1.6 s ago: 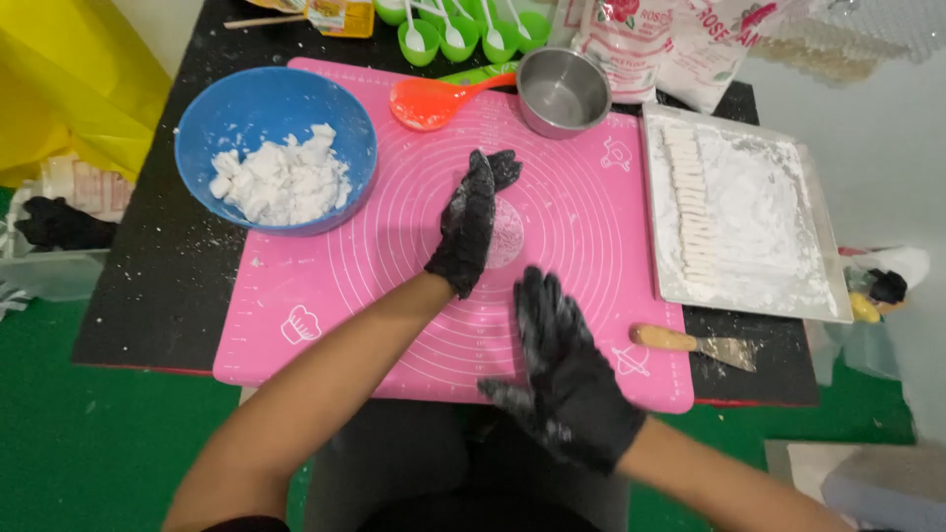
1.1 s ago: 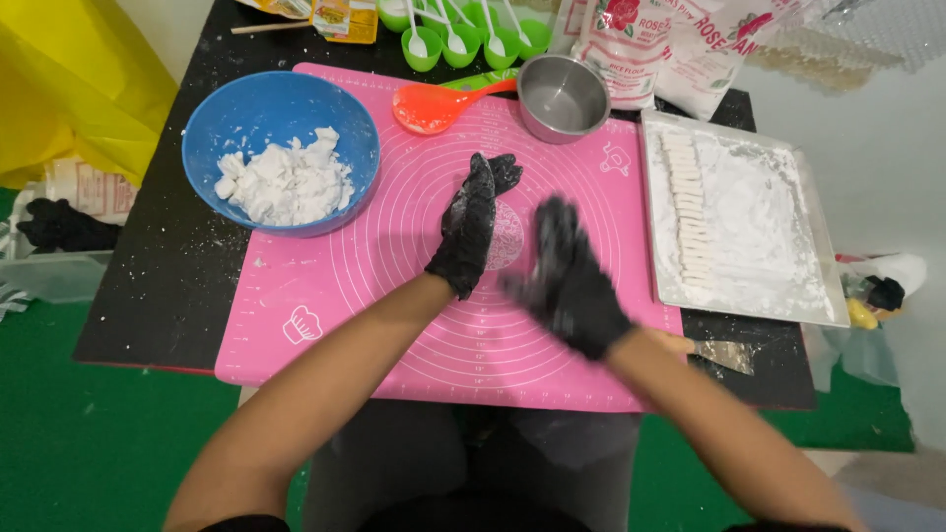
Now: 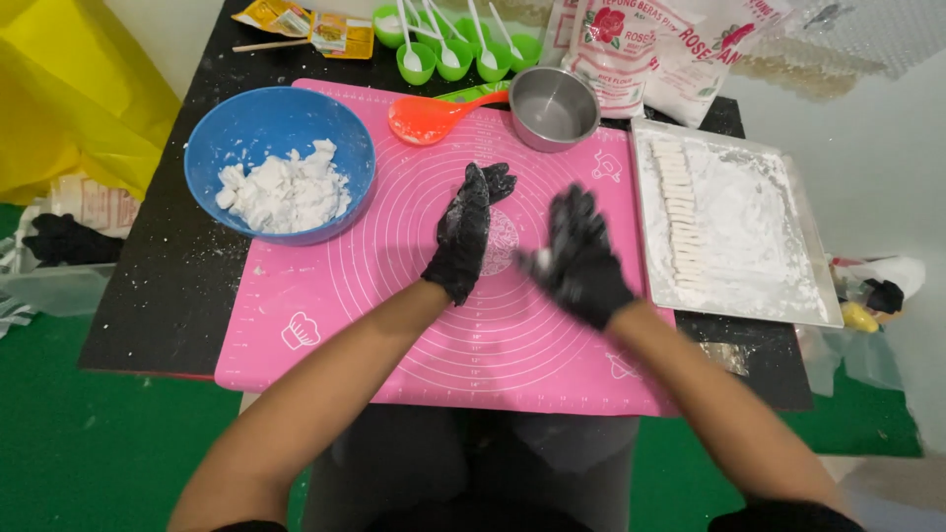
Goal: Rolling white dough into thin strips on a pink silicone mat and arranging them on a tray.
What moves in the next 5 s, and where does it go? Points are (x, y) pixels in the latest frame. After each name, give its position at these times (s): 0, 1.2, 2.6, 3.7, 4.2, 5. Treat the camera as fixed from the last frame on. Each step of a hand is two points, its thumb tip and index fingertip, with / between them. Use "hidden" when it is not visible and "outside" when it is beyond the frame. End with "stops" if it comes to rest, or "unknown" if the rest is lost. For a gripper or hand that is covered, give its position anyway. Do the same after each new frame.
white dough piece: (544, 259) (552, 236) (522, 253) hidden hidden (546, 307)
left hand: (488, 176)/(503, 166) (474, 177)/(495, 161) (442, 181)/(451, 149) (469, 173)/(481, 155) (456, 174)/(473, 152) (537, 383)/(527, 295)
right hand: (514, 260)/(559, 193) (521, 285)/(564, 218) (487, 328)/(465, 283) (511, 355)/(487, 316) (488, 372)/(477, 279) (488, 329)/(512, 260)

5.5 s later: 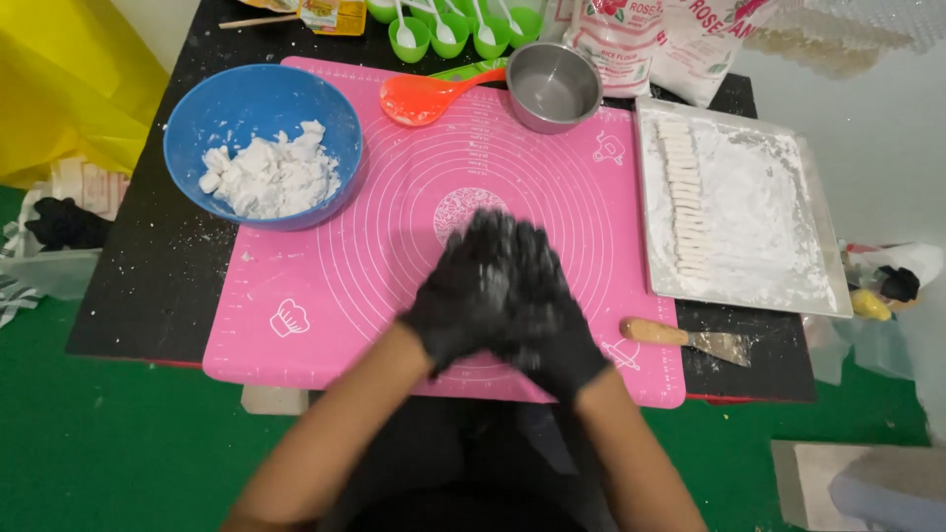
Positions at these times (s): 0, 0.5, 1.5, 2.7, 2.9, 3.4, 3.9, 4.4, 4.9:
white dough piece: hidden hidden hidden hidden (510, 317) (508, 267) (514, 308) (552, 254) (515, 318)
left hand: (545, 320)/(518, 239) (549, 320)/(512, 231) (528, 364)/(510, 271) (541, 383)/(512, 272) (543, 485)/(504, 338) (418, 347)/(438, 285) (427, 343)/(409, 267) (478, 405)/(407, 275) (443, 380)/(409, 273)
right hand: (507, 336)/(525, 277) (491, 333)/(512, 253) (502, 362)/(517, 287) (500, 348)/(518, 274) (512, 389)/(517, 328) (433, 280)/(464, 203) (471, 359)/(455, 305) (421, 242)/(455, 181) (448, 463)/(463, 352)

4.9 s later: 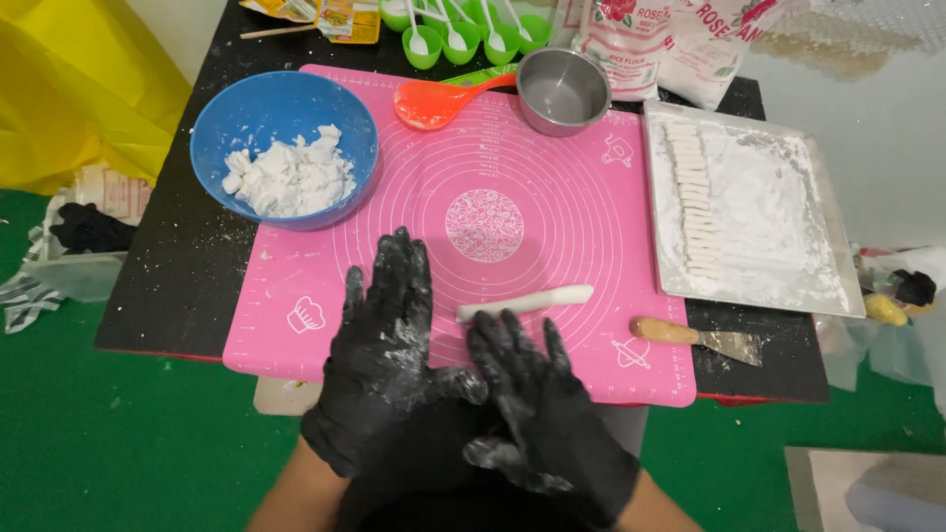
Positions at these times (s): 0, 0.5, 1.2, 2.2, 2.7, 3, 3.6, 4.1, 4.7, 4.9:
white dough piece: (526, 303) (508, 264) (521, 312) (521, 319) (521, 267) (535, 293) (538, 272) (525, 314) (523, 274) (524, 311)
left hand: (456, 361)/(424, 256) (536, 330)/(500, 236) (532, 470)/(512, 341) (541, 466)/(517, 335) (541, 335)/(514, 237) (529, 356)/(518, 289) (541, 360)/(527, 251) (524, 428)/(502, 308) (538, 340)/(527, 251) (525, 403)/(507, 300)
right hand: (460, 446)/(475, 335) (490, 331)/(505, 240) (514, 406)/(519, 341) (516, 399)/(536, 324) (508, 322)/(529, 234) (553, 347)/(587, 270) (520, 319)/(567, 234) (531, 374)/(553, 305) (517, 305)/(542, 233) (518, 378)/(546, 291)

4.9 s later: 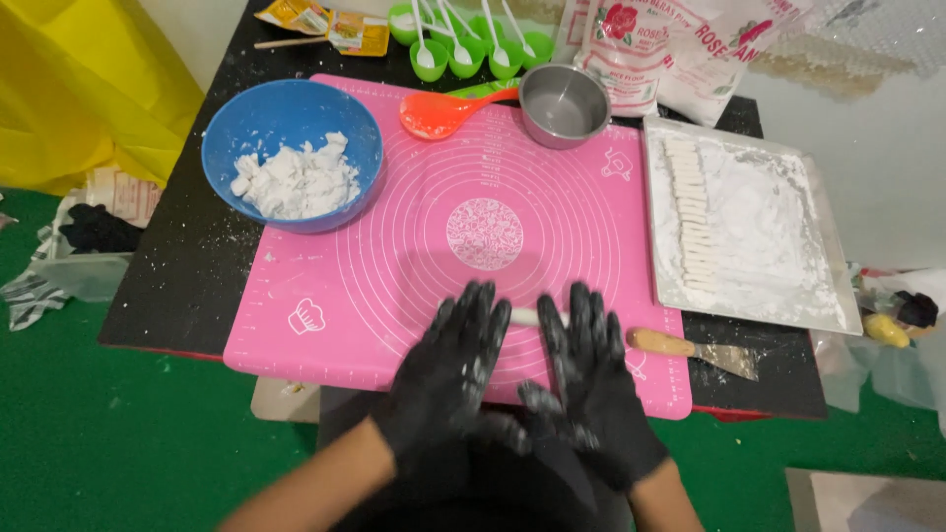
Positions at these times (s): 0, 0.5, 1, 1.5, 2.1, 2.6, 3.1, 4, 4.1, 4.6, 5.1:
white dough piece: (523, 316) (501, 310) (502, 301) (521, 320) (528, 300) (524, 310) (523, 281) (516, 268) (516, 270) (516, 327) (519, 270)
left hand: (522, 408)/(507, 304) (509, 393)/(477, 296) (501, 360)/(483, 276) (536, 456)/(515, 330) (537, 380)/(520, 278) (530, 421)/(512, 309) (531, 338)/(516, 252) (544, 328)/(504, 230) (545, 330)/(506, 232) (514, 438)/(501, 338) (539, 316)/(507, 223)
right hand: (516, 382)/(545, 297) (491, 354)/(505, 290) (484, 357)/(502, 278) (514, 383)/(540, 312) (507, 356)/(532, 280) (506, 389)/(528, 308) (508, 328)/(531, 253) (501, 301)/(512, 232) (502, 304)/(513, 237) (510, 430)/(515, 343) (504, 296)/(516, 229)

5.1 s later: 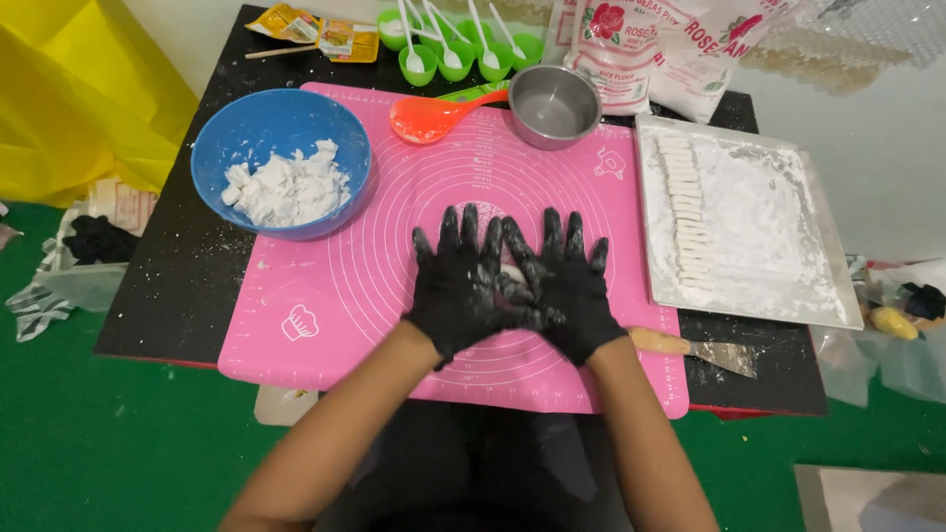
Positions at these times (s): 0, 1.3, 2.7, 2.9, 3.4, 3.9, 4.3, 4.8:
white dough piece: (511, 273) (510, 277) (520, 287) (512, 314) (500, 288) (493, 306) (487, 316) (483, 289)
left hand: (533, 319)/(499, 227) (545, 308)/(504, 217) (528, 362)/(516, 262) (515, 455)/(510, 324) (505, 360)/(471, 256) (480, 369)/(469, 293) (474, 387)/(465, 312) (485, 346)/(464, 266)
right hand: (498, 300)/(508, 232) (511, 279)/(521, 214) (515, 336)/(522, 266) (530, 398)/(524, 319) (492, 329)/(491, 256) (485, 372)/(493, 289) (483, 386)/(491, 314) (469, 345)/(482, 267)

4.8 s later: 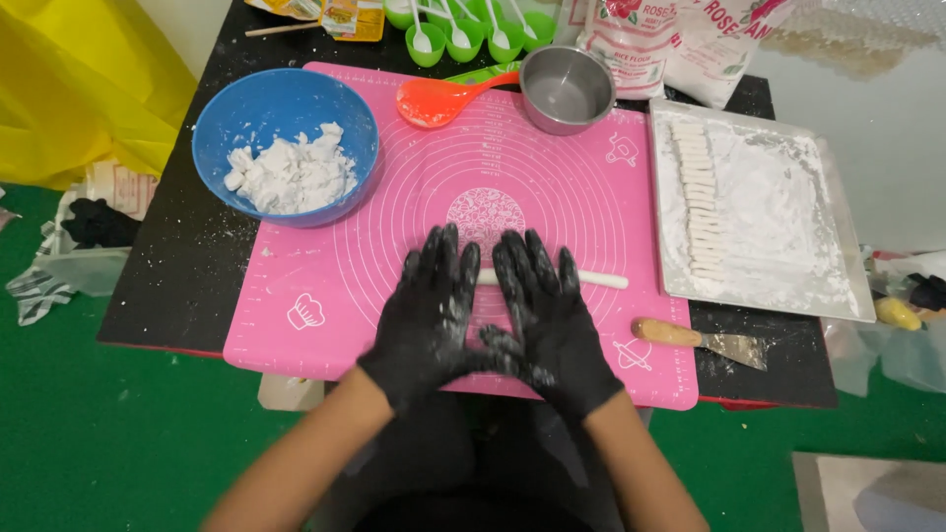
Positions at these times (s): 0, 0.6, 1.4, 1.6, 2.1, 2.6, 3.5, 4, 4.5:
white dough piece: (494, 276) (531, 275) (513, 278) (498, 264) (497, 271) (526, 259) (518, 268) (510, 265) (505, 266)
wooden-handled metal scraper: (702, 340) (710, 335) (704, 341) (704, 341) (704, 341) (704, 341) (704, 341) (707, 336) (731, 348)
left hand: (494, 335)/(474, 253) (547, 388)/(528, 265) (497, 399)/(471, 276) (498, 359)/(463, 243) (501, 370)/(461, 249) (552, 356)/(514, 236) (541, 372)/(518, 253) (482, 362)/(447, 248) (447, 308)/(416, 241)
right hand: (479, 333)/(494, 254) (554, 324)/(576, 256) (507, 364)/(521, 281) (486, 325)/(502, 245) (495, 348)/(510, 265) (569, 308)/(603, 242) (527, 342)/(529, 264) (580, 325)/(588, 264) (621, 314)/(614, 272)

